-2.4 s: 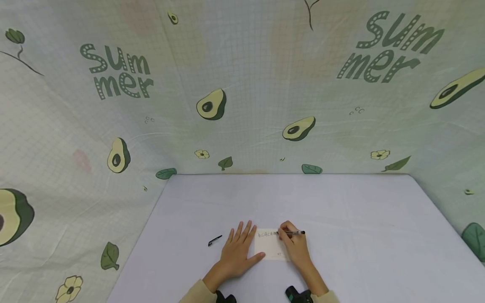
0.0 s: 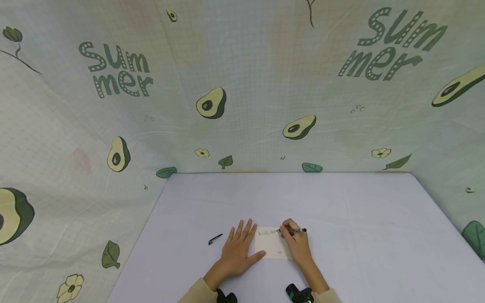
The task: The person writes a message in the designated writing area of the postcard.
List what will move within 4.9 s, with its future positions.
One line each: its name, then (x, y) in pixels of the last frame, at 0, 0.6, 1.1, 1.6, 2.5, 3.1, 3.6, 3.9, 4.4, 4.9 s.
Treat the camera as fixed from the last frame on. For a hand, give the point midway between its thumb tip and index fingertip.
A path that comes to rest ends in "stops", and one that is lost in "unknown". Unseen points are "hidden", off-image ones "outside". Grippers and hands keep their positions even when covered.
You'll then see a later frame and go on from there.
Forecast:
black gel pen: (292, 231) (294, 230) (296, 229) (295, 230) (281, 233) (277, 235) stops
right hand: (283, 231) (285, 232) (286, 231) (284, 230) (269, 235) (266, 237) stops

